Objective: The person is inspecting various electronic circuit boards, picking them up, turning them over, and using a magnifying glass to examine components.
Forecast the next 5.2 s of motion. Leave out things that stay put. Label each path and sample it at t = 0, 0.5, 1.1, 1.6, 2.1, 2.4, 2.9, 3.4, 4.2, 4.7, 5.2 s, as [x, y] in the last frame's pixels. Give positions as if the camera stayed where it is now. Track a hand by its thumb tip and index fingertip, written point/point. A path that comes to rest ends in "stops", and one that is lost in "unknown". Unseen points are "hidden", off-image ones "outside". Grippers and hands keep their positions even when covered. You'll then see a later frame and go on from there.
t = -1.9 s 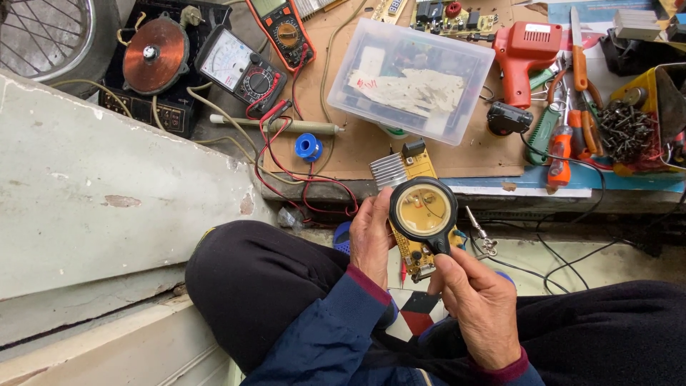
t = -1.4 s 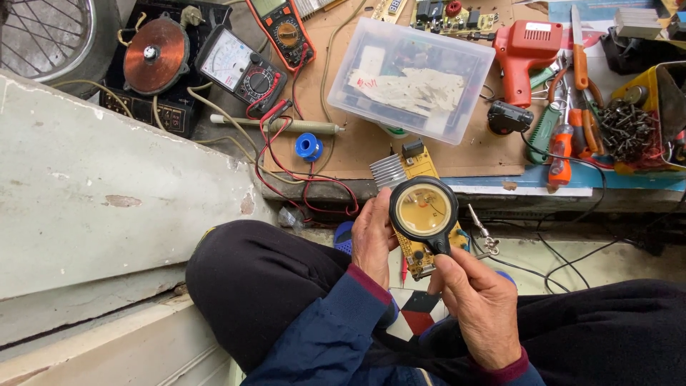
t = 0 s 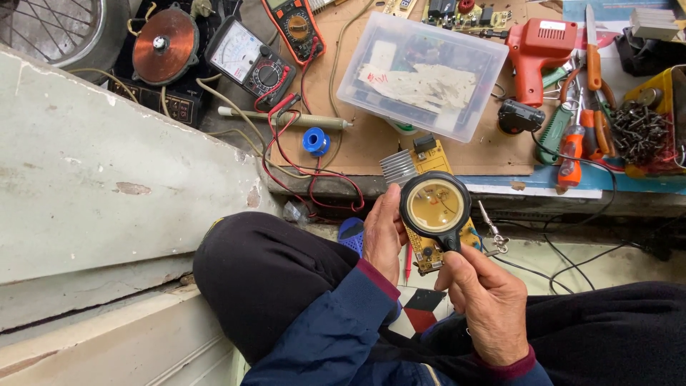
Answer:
yellow circuit board with silver heatsink: [433, 205] [433, 205] [433, 204] [433, 205] [434, 205] [434, 206] [434, 206] [431, 207] [417, 193] stops
black magnifying glass with clip stand: [435, 206] [435, 206] [436, 205] [438, 204] [442, 202] [443, 201] [444, 201] [475, 196] [537, 196] [523, 198] [521, 197]
left hand: [389, 191]/[413, 194] [389, 193]/[412, 194] [389, 193]/[412, 194] [389, 193]/[413, 194] [395, 195]/[416, 196] [396, 196]/[416, 198] [397, 196]/[416, 198] [395, 195]/[414, 197] [377, 190]/[395, 189] [377, 189]/[389, 184] [380, 193]/[390, 185]
right hand: [455, 261]/[448, 240] [456, 261]/[448, 240] [454, 259]/[447, 239] [455, 258]/[447, 240] [459, 257]/[450, 238] [460, 256]/[450, 238] [459, 255]/[449, 239] [485, 251]/[471, 238] [535, 243]/[514, 235] [521, 241]/[500, 234] [514, 244]/[496, 234]

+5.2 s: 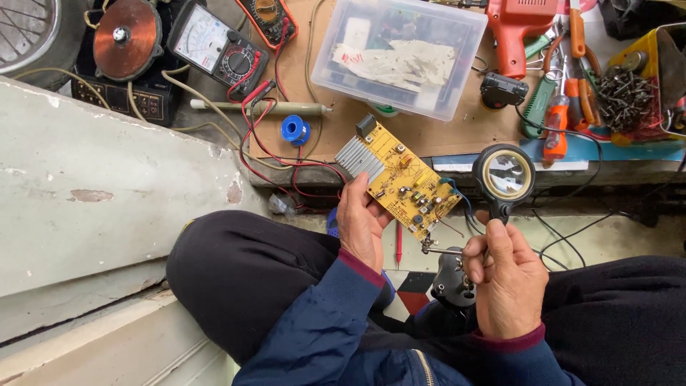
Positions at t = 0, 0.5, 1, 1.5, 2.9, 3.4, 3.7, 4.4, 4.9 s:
yellow circuit board with silver heatsink: [400, 179] [406, 175] [407, 169] [409, 164] [413, 165] [413, 164] [413, 164] [416, 171] [430, 186]
black magnifying glass with clip stand: [505, 176] [508, 175] [501, 175] [400, 196] [405, 196] [406, 195] [407, 195] [425, 177] [448, 165]
left hand: [361, 181]/[372, 171] [366, 182]/[380, 175] [370, 182]/[379, 172] [367, 185]/[382, 176] [375, 187]/[386, 177] [375, 187]/[387, 176] [373, 186]/[385, 174] [379, 184]/[394, 178] [396, 197]/[411, 194]
right hand: [499, 225]/[482, 216] [500, 225]/[482, 214] [487, 230]/[474, 215] [417, 256]/[412, 232] [418, 257]/[413, 233] [419, 257]/[414, 232] [419, 256]/[415, 232] [443, 238]/[424, 222] [437, 234]/[429, 193]

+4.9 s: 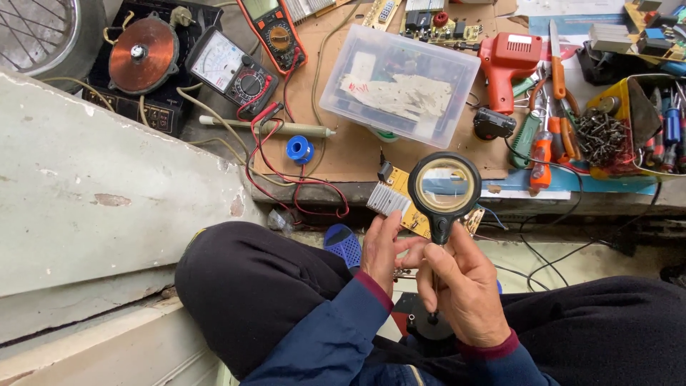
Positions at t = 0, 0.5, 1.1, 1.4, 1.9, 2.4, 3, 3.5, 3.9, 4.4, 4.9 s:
yellow circuit board with silver heatsink: [426, 207] [425, 218] [422, 214] [409, 194] [388, 181] [385, 178] [390, 196] [375, 204] stops
black magnifying glass with clip stand: [445, 188] [462, 178] [469, 188] [543, 185] [525, 202] [516, 200] [514, 162] [516, 161] [502, 165] [490, 169] [488, 169]
left hand: [394, 216]/[408, 214] [395, 224]/[407, 223] [390, 220]/[400, 219] [379, 210]/[389, 202] [359, 201]/[369, 190] [358, 202]/[367, 196] [360, 206]/[365, 200] [340, 199]/[340, 195] [336, 199]/[335, 193] [341, 194]/[329, 187] [337, 190]/[328, 185]
right hand: [434, 250]/[427, 213] [440, 239]/[436, 226] [447, 270]/[451, 236] [501, 261]/[495, 238] [503, 268]/[482, 254] [498, 263]/[475, 251] [466, 220]/[459, 219] [472, 219]/[466, 228] [465, 220]/[460, 233] [458, 223]/[454, 236] [455, 225]/[449, 238]

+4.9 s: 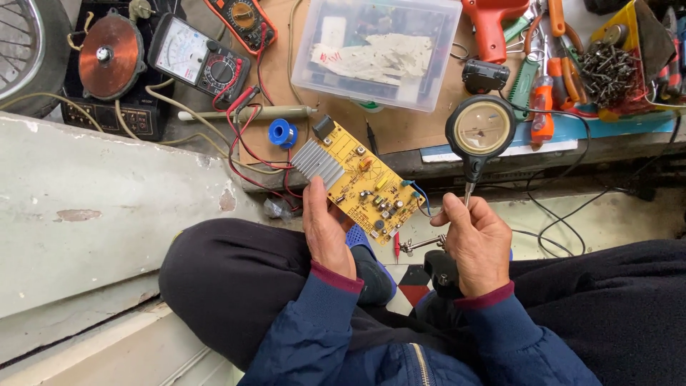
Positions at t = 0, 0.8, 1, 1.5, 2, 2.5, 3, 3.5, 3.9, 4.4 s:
yellow circuit board with silver heatsink: [359, 180] [365, 172] [384, 179] [395, 184] [370, 171] [346, 155] [339, 151] stops
black magnifying glass with clip stand: [481, 129] [514, 115] [532, 110] [456, 126] [523, 124] [503, 166] [412, 193] [402, 197] stops
left hand: [318, 175]/[314, 170] [379, 190]/[361, 168] [395, 200]/[378, 173] [400, 201]/[388, 171] [375, 188]/[362, 166] [355, 174]/[335, 147] [353, 171]/[331, 146] [353, 173]/[331, 149] stops
right hand: [452, 195]/[447, 209] [467, 190]/[459, 208] [477, 179]/[469, 200] [437, 193]/[436, 213] [494, 195]/[476, 190] [484, 237]/[458, 233] [431, 257]/[408, 255] [423, 259]/[402, 258] stops

